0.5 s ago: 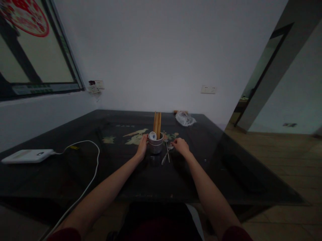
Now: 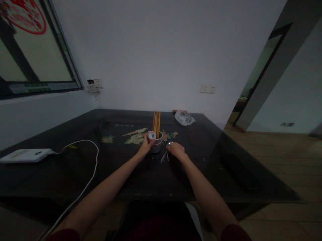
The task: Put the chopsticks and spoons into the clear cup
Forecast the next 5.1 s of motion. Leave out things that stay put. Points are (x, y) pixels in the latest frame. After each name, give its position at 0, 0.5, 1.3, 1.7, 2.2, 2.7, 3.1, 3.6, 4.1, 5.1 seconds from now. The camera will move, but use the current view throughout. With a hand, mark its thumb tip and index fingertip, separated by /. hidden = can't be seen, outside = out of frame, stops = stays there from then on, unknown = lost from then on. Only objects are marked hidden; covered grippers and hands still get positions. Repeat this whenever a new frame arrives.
metal spoon: (166, 152) (168, 149) (175, 132) (170, 125) (164, 124) (162, 125) (161, 129) (160, 132) stops
left hand: (155, 139)/(150, 131) (159, 145)/(153, 134) stops
right hand: (167, 148)/(170, 147) (168, 149)/(169, 148) (174, 130)/(176, 130) (171, 122)/(173, 124) (163, 123)/(163, 124) (161, 125)/(163, 126) (159, 129)/(161, 132) (160, 133)/(160, 136) (163, 131)/(162, 132) (166, 132)/(164, 135)

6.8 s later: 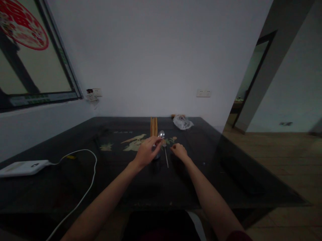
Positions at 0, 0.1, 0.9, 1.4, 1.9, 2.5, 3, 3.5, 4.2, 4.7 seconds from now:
metal spoon: (166, 155) (166, 155) (164, 153) (164, 161) (165, 165) (155, 125) (150, 127) (153, 131) (156, 133) (156, 134)
left hand: (161, 144)/(163, 141) (169, 150)/(169, 148) (166, 166)/(162, 166) (165, 161)/(162, 161) (165, 165)/(163, 166) (156, 132)/(156, 134) (154, 131)/(153, 132) (155, 134)/(155, 135) (156, 136)/(156, 138) (156, 137)/(156, 139)
right hand: (171, 148)/(172, 149) (172, 148)/(172, 149) (174, 148)/(175, 149) (174, 149)/(175, 149) (174, 149)/(175, 150) (170, 147)/(169, 147) (158, 154)/(161, 139) unknown

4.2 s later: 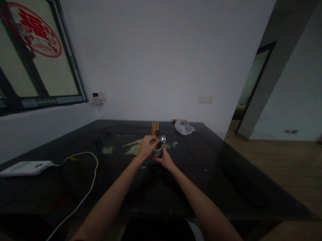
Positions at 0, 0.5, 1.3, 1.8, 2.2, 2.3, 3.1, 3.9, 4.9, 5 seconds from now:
clear cup: (157, 153) (157, 154) (157, 154) (156, 153) (155, 154) (155, 154) (155, 154) (174, 153) (192, 153) (193, 153)
metal spoon: (162, 142) (162, 142) (162, 142) (162, 142) (162, 142) (162, 142) (160, 141) (178, 141) (197, 142) (197, 142)
metal spoon: (157, 137) (158, 138) (161, 139) (161, 140) (161, 140) (161, 140) (162, 139) (180, 140) (200, 140) (200, 140)
left hand: (157, 140)/(157, 142) (157, 142)/(157, 143) (156, 142)/(156, 142) (146, 143)/(147, 142) (146, 145)/(150, 144) (147, 146)/(150, 145) (148, 150)/(152, 149) (167, 154)/(169, 147) (185, 159)/(187, 150) (185, 159)/(187, 151)
right hand: (152, 159)/(159, 144) (152, 159)/(158, 144) (153, 159)/(158, 145) (153, 160)/(160, 144) (152, 161)/(159, 144) (152, 160)/(159, 143) (153, 160)/(158, 145) (172, 159)/(175, 148) (190, 157)/(193, 148) (190, 157)/(193, 148)

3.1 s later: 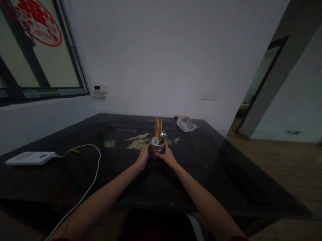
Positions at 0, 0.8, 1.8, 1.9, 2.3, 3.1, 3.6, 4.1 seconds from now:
clear cup: (157, 149) (176, 150) (195, 150) stops
metal spoon: (163, 137) (181, 138) (200, 140) stops
metal spoon: (165, 135) (183, 136) (203, 137) stops
left hand: (150, 145)/(154, 144) (169, 150)/(172, 143) (187, 155)/(189, 147) (187, 156)/(189, 147) (187, 157)/(188, 147) (187, 157)/(189, 147) (179, 151)/(182, 152) (165, 167)/(164, 169)
right hand: (155, 155)/(161, 141) (174, 155)/(177, 144) (192, 154)/(195, 145) (192, 154)/(195, 145) (192, 154)/(196, 145) (192, 154)/(195, 145) (198, 156)/(200, 159) (171, 164)/(172, 166)

